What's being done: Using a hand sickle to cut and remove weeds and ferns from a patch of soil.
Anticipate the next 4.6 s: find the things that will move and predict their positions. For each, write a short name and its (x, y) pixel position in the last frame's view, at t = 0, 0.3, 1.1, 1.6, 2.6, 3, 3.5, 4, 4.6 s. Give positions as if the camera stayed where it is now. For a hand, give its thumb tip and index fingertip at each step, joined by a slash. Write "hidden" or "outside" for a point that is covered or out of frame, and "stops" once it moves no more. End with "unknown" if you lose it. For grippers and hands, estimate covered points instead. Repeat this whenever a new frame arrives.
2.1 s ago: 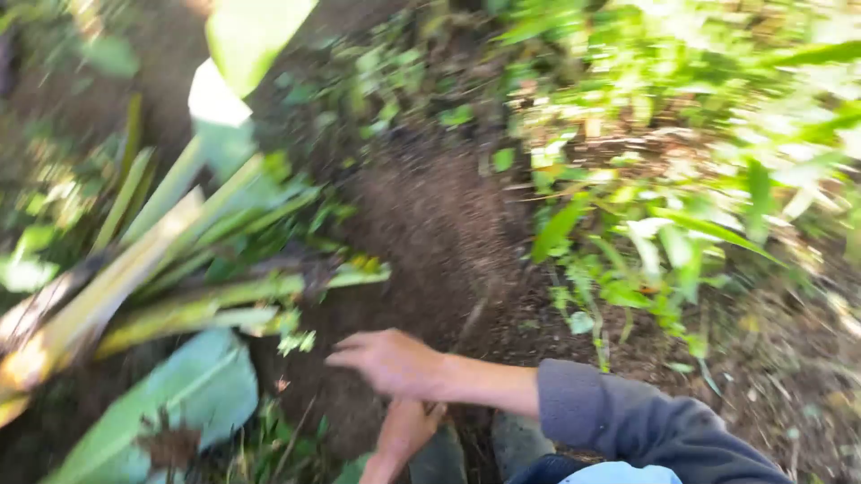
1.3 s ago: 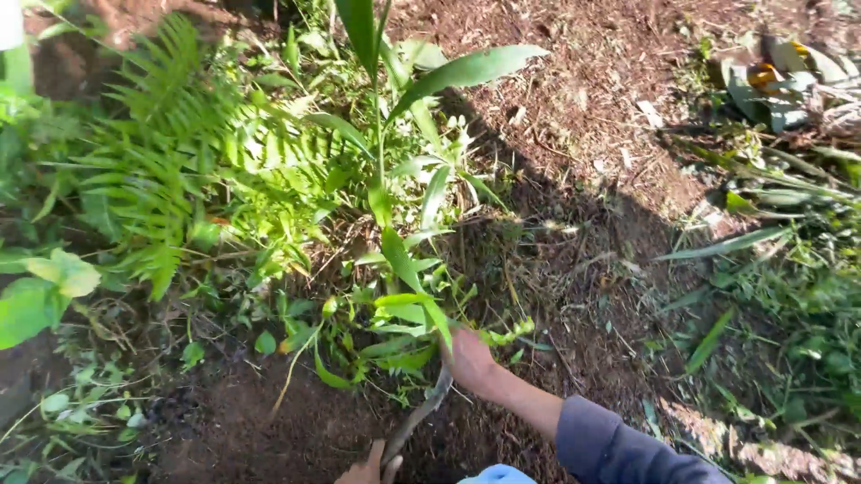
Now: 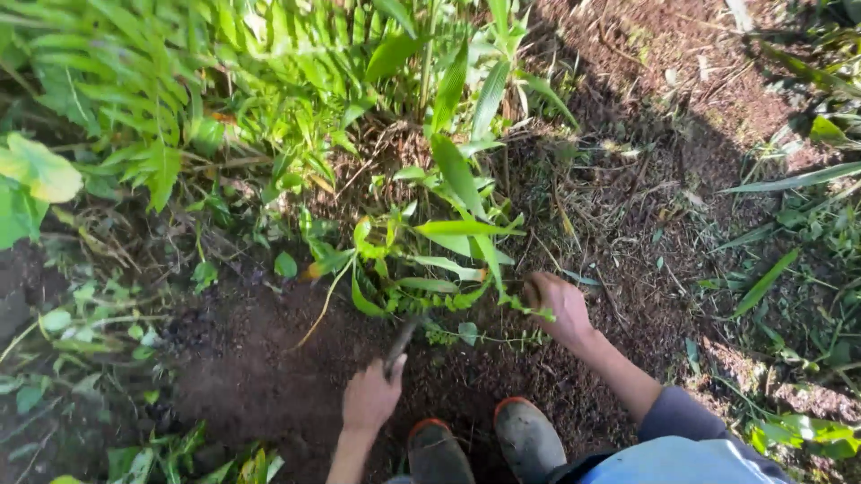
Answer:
hand sickle with wooden handle: (402, 343) (410, 354) (355, 356) (427, 269) (421, 181) (429, 209) (434, 247) (380, 225) (521, 186)
bunch of long-leaved weeds: (430, 67) (430, 67) (430, 67) (430, 67) (430, 67) (581, 76) (626, 155) (613, 182) (624, 145)
left hand: (403, 361)/(385, 380) (413, 373)/(395, 387) (371, 388)/(356, 390) (440, 278)/(440, 298) (437, 207)/(436, 219) (444, 232)/(439, 237) (442, 278)/(439, 305) (411, 251)/(405, 271) (540, 204)/(534, 213)
right hand: (535, 286)/(527, 287) (518, 322)/(514, 323) (421, 177)/(425, 114) (512, 218)/(510, 218) (510, 96)/(499, 75) (565, 66)/(568, 51) (595, 154)/(587, 147) (577, 182)/(563, 166) (593, 139)/(585, 117)

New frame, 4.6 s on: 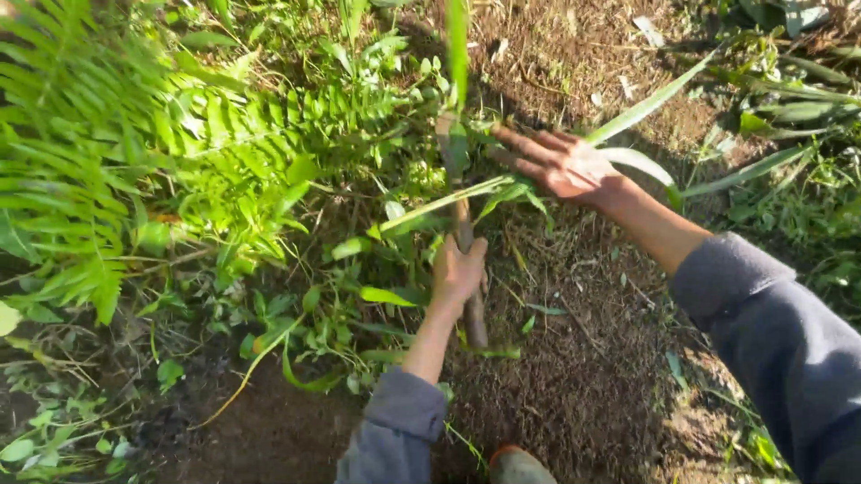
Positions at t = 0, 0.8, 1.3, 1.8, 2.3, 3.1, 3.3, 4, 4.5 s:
hand sickle with wooden handle: (463, 226) (460, 281) (485, 302) (462, 317) (291, 305) (386, 282) (387, 282) (392, 287) (396, 285)
bunch of long-leaved weeds: (545, 175) (550, 173) (613, 201) (582, 176) (544, 228) (488, 231) (462, 234) (491, 182) (493, 193)
left hand: (483, 240)/(480, 250) (472, 303)/(469, 316) (509, 334)/(510, 352) (474, 345)/(463, 356) (344, 335)/(362, 335) (413, 311)/(402, 294) (414, 314)/(405, 298) (412, 314)/(421, 337) (415, 309)/(414, 327)
right hand: (513, 174)/(501, 155) (521, 165)/(524, 176) (578, 208)/(579, 197) (567, 171)/(566, 145) (505, 240)/(530, 225) (486, 214)/(476, 213) (434, 208)/(422, 199) (474, 166)/(474, 169) (489, 186)/(479, 179)

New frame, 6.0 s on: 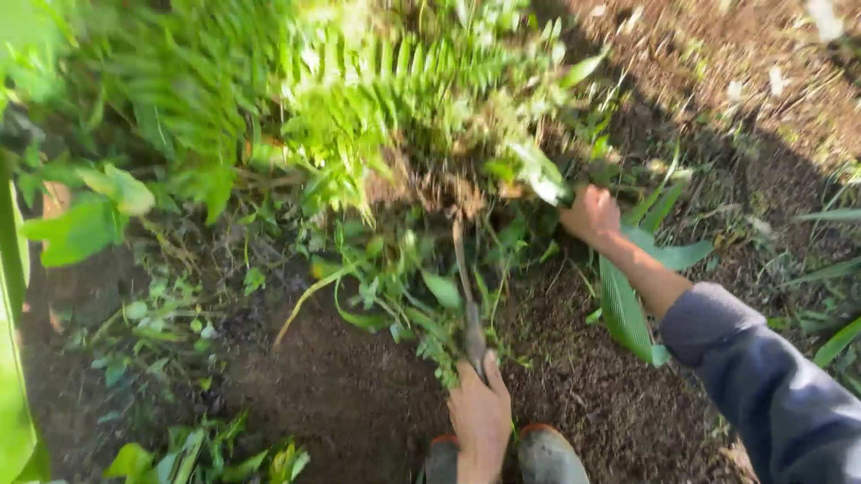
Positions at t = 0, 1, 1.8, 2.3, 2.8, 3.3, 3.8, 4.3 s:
hand sickle with wooden handle: (472, 320) (471, 372) (445, 354) (410, 403) (374, 312) (426, 266) (444, 383) (415, 295)
bunch of long-leaved weeds: (599, 222) (581, 192) (488, 206) (451, 235) (476, 252) (564, 158) (633, 216) (613, 223)
left hand: (489, 358)/(485, 383) (489, 397)/(473, 408) (465, 375)/(444, 377) (452, 441)/(464, 434) (400, 357)/(410, 354) (438, 310)/(436, 306) (448, 424)/(426, 429) (430, 321)/(424, 339)
right hand: (556, 220)/(571, 213) (565, 174)/(573, 168) (476, 194)/(469, 186) (452, 235)/(437, 209) (452, 249)/(442, 234) (545, 160)/(564, 135) (622, 221)/(644, 196) (619, 226)/(619, 204)

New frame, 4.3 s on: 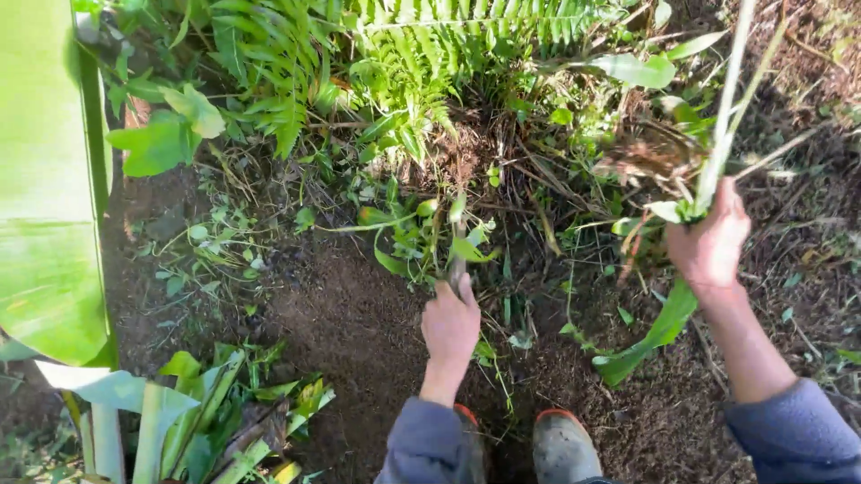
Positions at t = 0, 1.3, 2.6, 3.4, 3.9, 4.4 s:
hand sickle with wooden handle: (457, 258) (452, 218) (342, 253) (399, 308) (404, 342) (427, 403)
bunch of long-leaved weeds: (689, 215) (599, 209) (550, 213) (543, 224) (507, 244) (505, 195)
left hand: (469, 286)/(460, 303) (464, 249)/(462, 267) (344, 296)/(302, 320) (405, 350)/(393, 367) (403, 391)/(388, 398) (393, 439)/(369, 441)
right hand: (695, 219)/(701, 195) (576, 202)/(592, 188) (542, 215)/(545, 183) (523, 227)/(545, 180) (499, 246)/(494, 207) (492, 209)/(492, 193)

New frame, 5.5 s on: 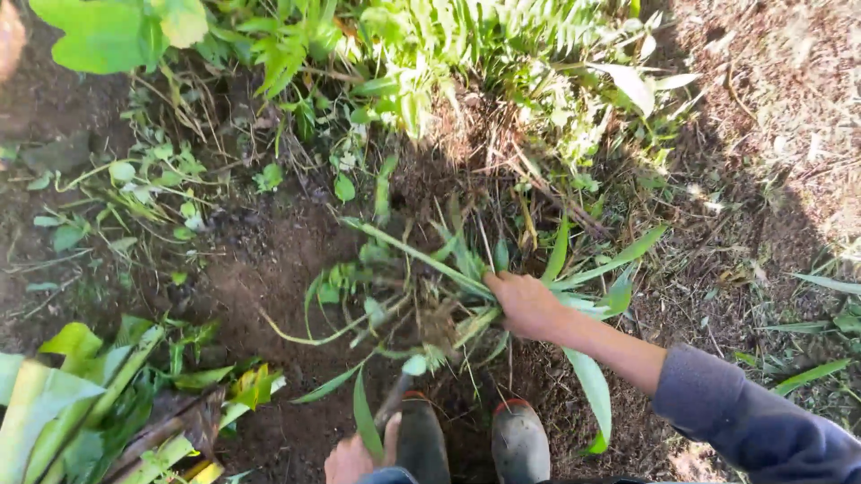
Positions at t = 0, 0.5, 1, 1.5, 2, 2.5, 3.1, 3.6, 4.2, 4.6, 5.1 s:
hand sickle with wooden handle: (394, 399) (404, 402) (412, 387) (436, 381) (373, 328) (414, 361) (408, 357) (379, 357) (381, 347) (383, 335) (312, 373)
bunch of long-leaved weeds: (498, 293) (549, 255) (550, 277) (599, 252) (612, 268) (561, 282) (588, 281) (585, 281) stops
left hand: (398, 414)/(374, 445) (418, 409)/(403, 393) (404, 414)/(372, 423) (420, 409)/(382, 409) (381, 365)/(361, 361) (419, 400)/(394, 381) (409, 389)/(389, 374) (367, 378)/(344, 367) (373, 370)/(345, 365) (385, 351)/(360, 349) (325, 393)/(310, 403)
right hand: (510, 308)/(490, 284) (564, 267)/(546, 239) (558, 280)/(540, 236) (598, 239)/(618, 217) (617, 280)/(637, 225) (547, 289)/(579, 244) (587, 284)/(601, 241) (601, 289)/(602, 246) (599, 282)/(601, 243) (601, 262)/(599, 242) (599, 274)/(598, 239)

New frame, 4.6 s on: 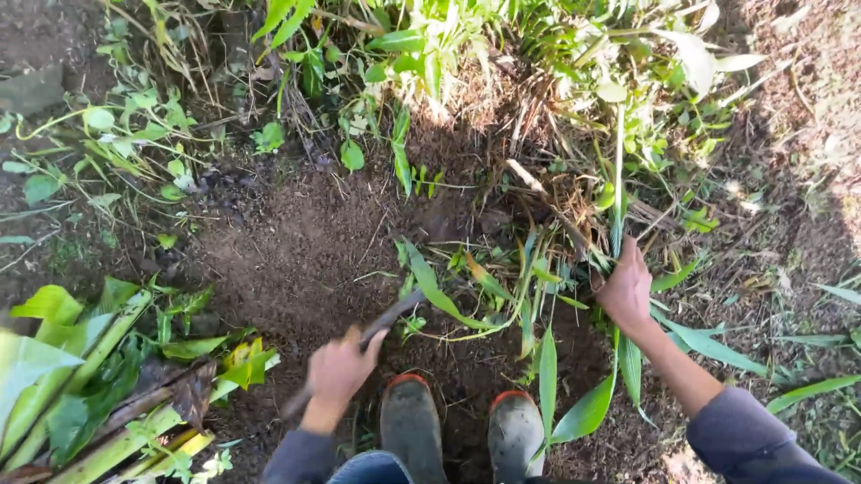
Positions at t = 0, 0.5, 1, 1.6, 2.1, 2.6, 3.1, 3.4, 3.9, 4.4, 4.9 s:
hand sickle with wooden handle: (383, 320) (308, 355) (436, 356) (460, 354) (391, 311) (421, 324) (468, 319) (470, 334) (497, 226) (455, 312) (531, 288)
bunch of long-leaved weeds: (605, 276) (601, 274) (594, 275) (554, 299) (542, 290) (576, 271) (658, 246) (690, 230) (693, 240) (691, 281) (768, 358)
left hand: (385, 338)/(359, 332) (321, 376)/(305, 386) (439, 381)/(425, 364) (463, 376)/(439, 345) (401, 345)/(385, 342) (421, 351)/(407, 348) (459, 348)/(451, 336) (454, 369)/(444, 357) (487, 244)/(465, 254) (432, 348)/(404, 348) (529, 300)/(494, 303)
right hand: (624, 262)/(623, 239) (620, 274)/(623, 236) (592, 285)/(613, 242) (499, 326)/(583, 249) (529, 308)/(576, 252) (586, 294)/(609, 232) (655, 271)/(695, 215) (687, 243)/(716, 193) (683, 266)/(708, 214) (685, 290)/(717, 253) (776, 357)/(785, 345)

